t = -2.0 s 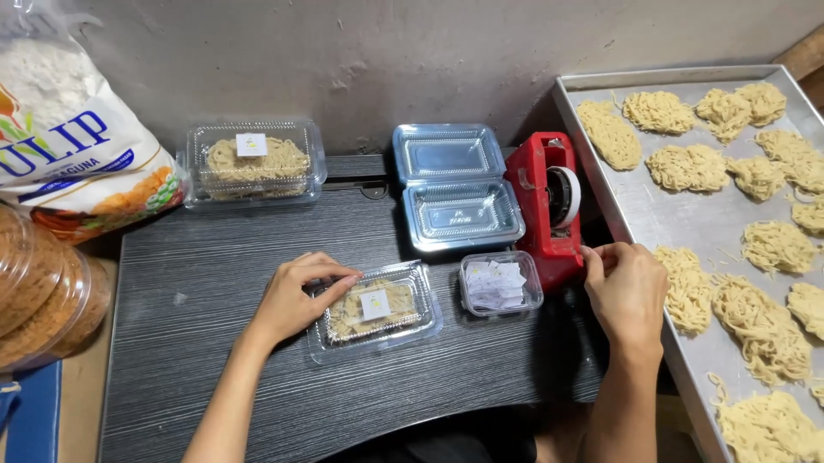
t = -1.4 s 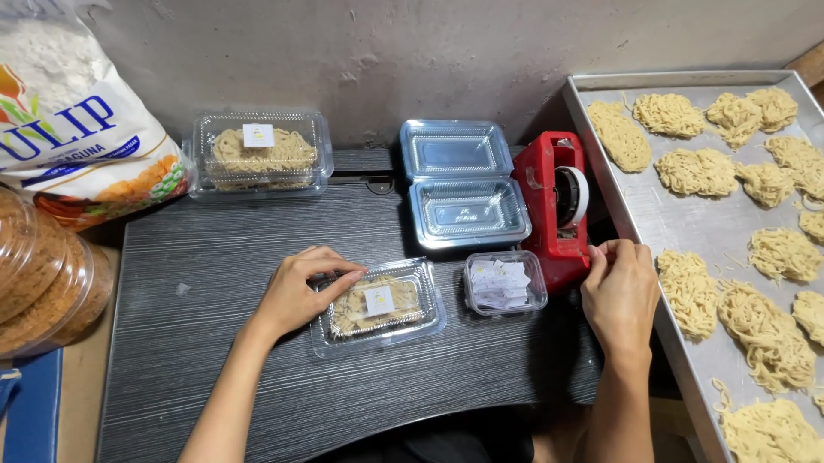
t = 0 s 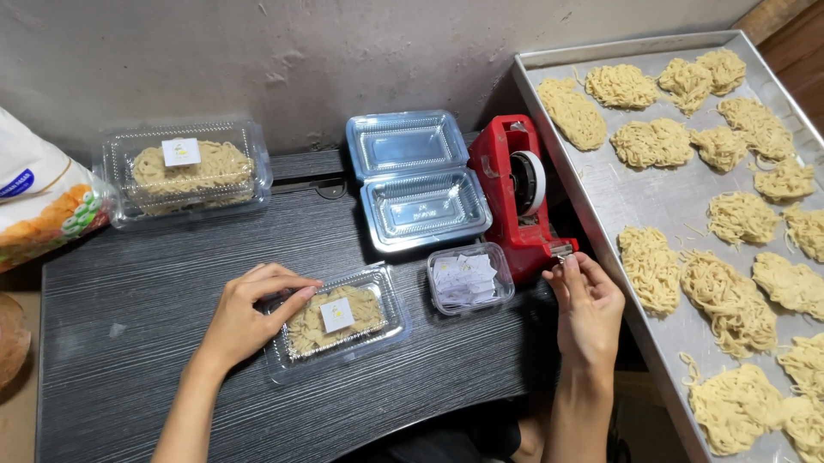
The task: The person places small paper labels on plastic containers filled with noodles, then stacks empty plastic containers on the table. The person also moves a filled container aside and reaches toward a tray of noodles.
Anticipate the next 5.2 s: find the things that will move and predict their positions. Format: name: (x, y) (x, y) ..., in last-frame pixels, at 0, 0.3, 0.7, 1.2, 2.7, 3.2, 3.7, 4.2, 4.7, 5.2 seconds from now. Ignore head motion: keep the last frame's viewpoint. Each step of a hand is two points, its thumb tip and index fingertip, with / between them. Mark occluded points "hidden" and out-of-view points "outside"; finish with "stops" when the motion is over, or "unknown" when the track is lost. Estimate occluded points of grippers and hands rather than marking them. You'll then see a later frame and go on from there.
small white paper label: (336, 315) (336, 315) (336, 315) (336, 315) (300, 267) (306, 276) (307, 280) (308, 280) (295, 279) (298, 285)
left hand: (311, 295)/(317, 286) (311, 295)/(317, 287) (312, 295)/(319, 287) (313, 296)/(319, 287) (293, 272)/(291, 263) (298, 278)/(296, 270) (299, 283)/(297, 273) (300, 286)/(299, 276) (304, 289)/(303, 276) (305, 294)/(304, 283)
right hand: (571, 257)/(570, 255) (564, 263)/(563, 261) (559, 262)/(557, 259) (558, 271)/(556, 272) (321, 277)/(318, 277) (321, 284)/(323, 282) (320, 284)/(322, 283) (319, 284)/(322, 281) (315, 289)/(315, 279) (312, 292)/(308, 275)

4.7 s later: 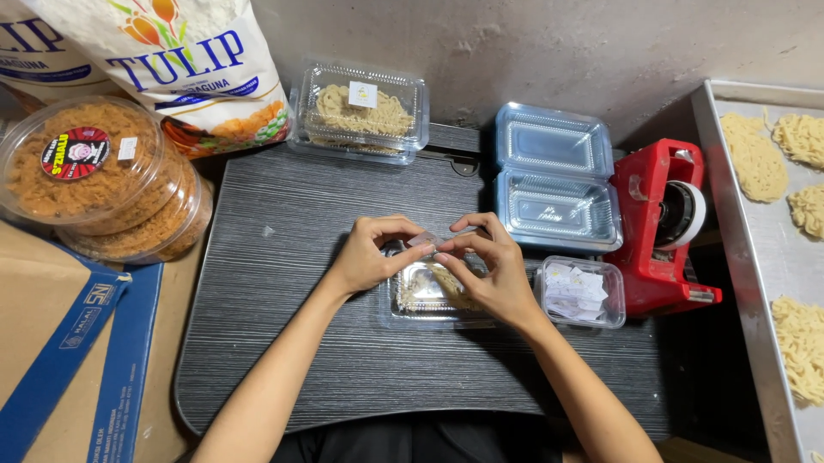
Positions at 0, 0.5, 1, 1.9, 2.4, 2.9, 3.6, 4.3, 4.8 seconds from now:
small white paper label: (425, 242) (426, 248) (429, 254) (422, 233) (406, 217) (419, 231) (421, 234) stops
left hand: (430, 253)/(433, 241) (432, 258)/(436, 248) (429, 260)/(433, 254) (427, 242)/(431, 230) (410, 225)/(411, 190) (421, 237)/(418, 204) (424, 240)/(422, 212) (426, 241)/(426, 217) (426, 243)/(426, 220)
right hand: (441, 257)/(443, 248) (437, 258)/(438, 242) (440, 264)/(439, 239) (461, 245)/(455, 217) (483, 265)/(477, 244) (705, 300)/(718, 294) (696, 281)/(703, 291) (728, 294)/(751, 288) (706, 311)/(719, 321)

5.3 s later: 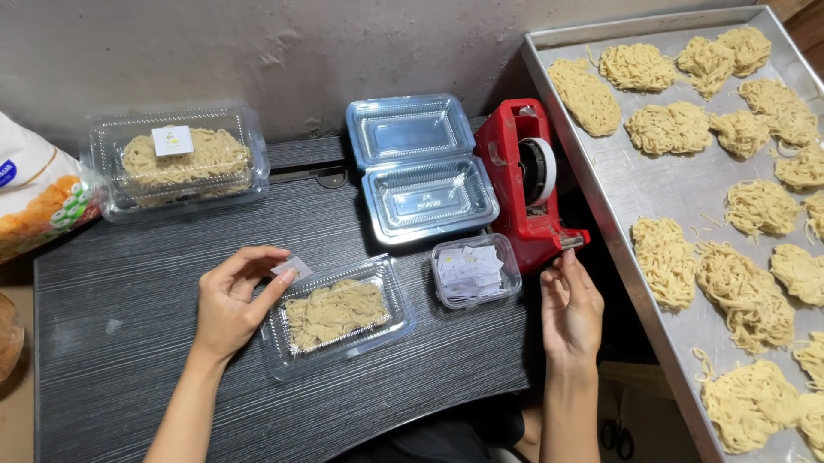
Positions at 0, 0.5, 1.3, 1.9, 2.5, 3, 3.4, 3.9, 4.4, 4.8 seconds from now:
left hand: (298, 275)/(290, 252) (298, 275)/(290, 252) (286, 272)/(290, 260) (292, 271)/(287, 253) (298, 278)/(291, 260) (305, 286)/(295, 263) (306, 288)/(295, 263) (305, 287)/(292, 262) (305, 288)/(293, 264) (305, 293)/(294, 276)
right hand: (569, 254)/(561, 252) (566, 253)/(566, 255) (533, 294)/(527, 295) (312, 292)/(314, 289) (312, 282)/(314, 281) (312, 282)/(314, 279) (312, 281)/(314, 278) (313, 281)/(314, 277) (316, 277)/(313, 278) (316, 272)/(307, 278)

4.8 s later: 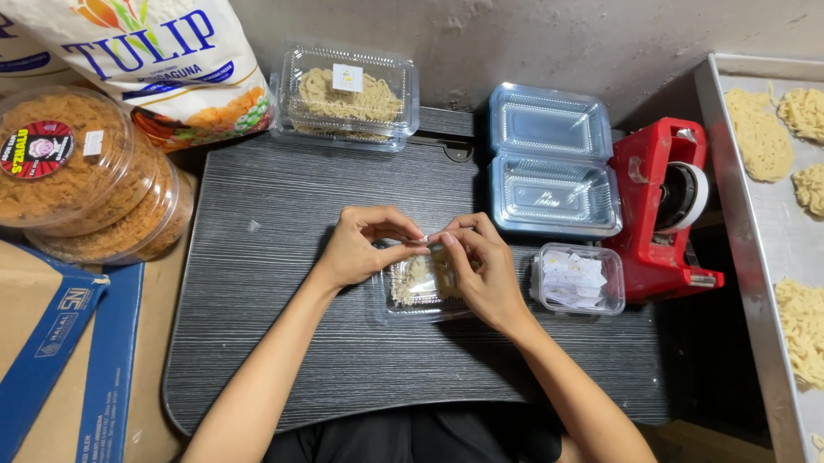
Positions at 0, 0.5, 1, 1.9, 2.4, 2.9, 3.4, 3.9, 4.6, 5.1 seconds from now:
small white paper label: (420, 240) (421, 241) (423, 242) (431, 257) (440, 252) (440, 259) (448, 266) (445, 271) stops
left hand: (428, 253)/(424, 234) (428, 255)/(424, 240) (428, 253)/(423, 219) (428, 251)/(425, 223) (429, 260)/(434, 228) (427, 264)/(435, 219) (424, 254)/(433, 228) (431, 264)/(438, 238) stops
right hand: (443, 237)/(430, 240) (447, 236)/(428, 235) (454, 236)/(462, 187) (444, 264)/(450, 211) (446, 273)/(455, 219) (460, 259)/(470, 210) (462, 274)/(469, 222) (462, 279)/(471, 222) (457, 281)/(465, 229) (458, 278)/(468, 231)

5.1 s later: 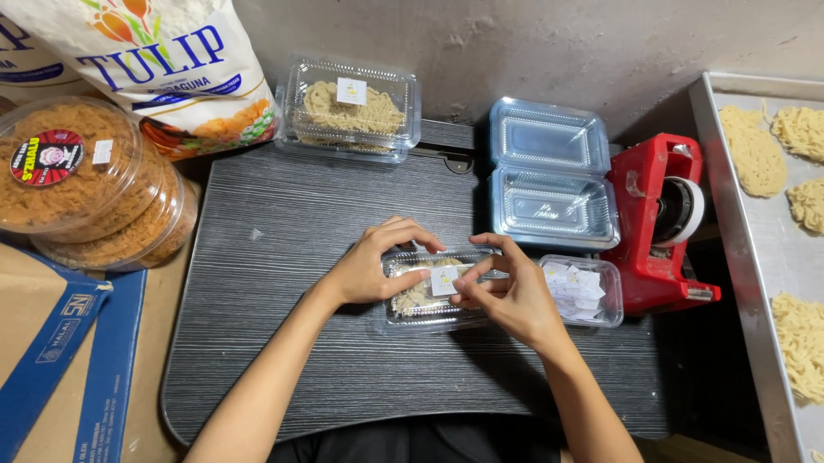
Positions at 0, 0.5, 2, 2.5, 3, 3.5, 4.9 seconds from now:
clear plastic container of noodles: (435, 289) (435, 289) (435, 289) (435, 289) (435, 289) (438, 287) (412, 248)
small white paper label: (444, 280) (444, 281) (438, 276) (445, 281) (445, 280) (444, 281) (411, 244)
left hand: (430, 275)/(440, 252) (433, 281)/(442, 252) (431, 281)/(443, 255) (431, 279)/(443, 255) (429, 276)/(443, 253) (422, 270)/(441, 252) (397, 218)/(393, 196)
right hand: (458, 288)/(468, 242) (456, 281)/(469, 236) (450, 289)/(444, 289) (458, 293)/(462, 304) (457, 297)/(464, 305) (467, 293)/(459, 300) (410, 283)/(402, 262)

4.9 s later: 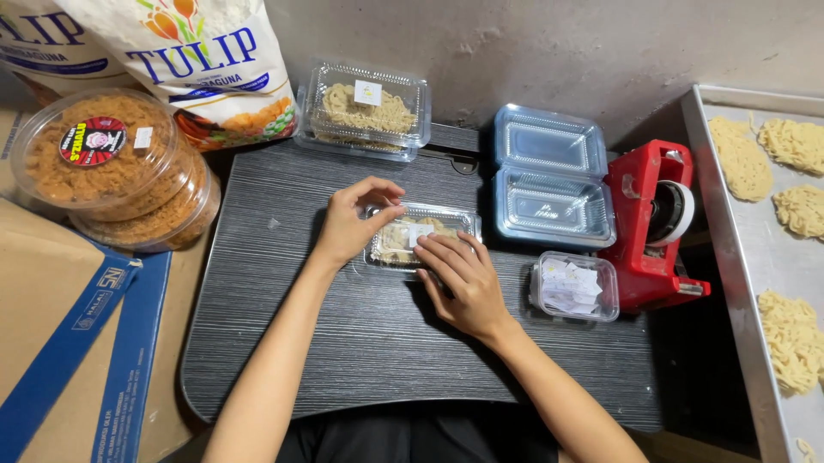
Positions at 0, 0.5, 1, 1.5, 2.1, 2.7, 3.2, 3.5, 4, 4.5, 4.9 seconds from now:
clear plastic container of noodles: (420, 239) (415, 231) (416, 226) (419, 226) (420, 226) (418, 218) (405, 208) (397, 201) (393, 203) (372, 192) (325, 186)
small white paper label: (420, 235) (418, 227) (416, 218) (417, 216) (424, 217) (420, 209) (408, 198) (401, 192) (395, 195) (376, 183) (326, 175)
left hand: (407, 212)/(404, 190) (399, 200)/(399, 189) (399, 197)/(397, 181) (401, 197)/(400, 185) (403, 210)/(403, 191) (393, 192)/(396, 183) (378, 184)/(383, 173) (356, 161)/(343, 157) (330, 162)/(330, 163) (299, 145)/(298, 160) (275, 163)/(282, 162)
right hand: (418, 271)/(412, 250) (391, 270)/(400, 225) (411, 250)/(403, 231) (414, 250)/(405, 229) (423, 250)/(443, 208) (426, 249)/(422, 253) (426, 241)/(444, 210) (430, 236)/(456, 193) (438, 235)/(446, 195) (419, 239)/(428, 198) (385, 231)/(381, 187)

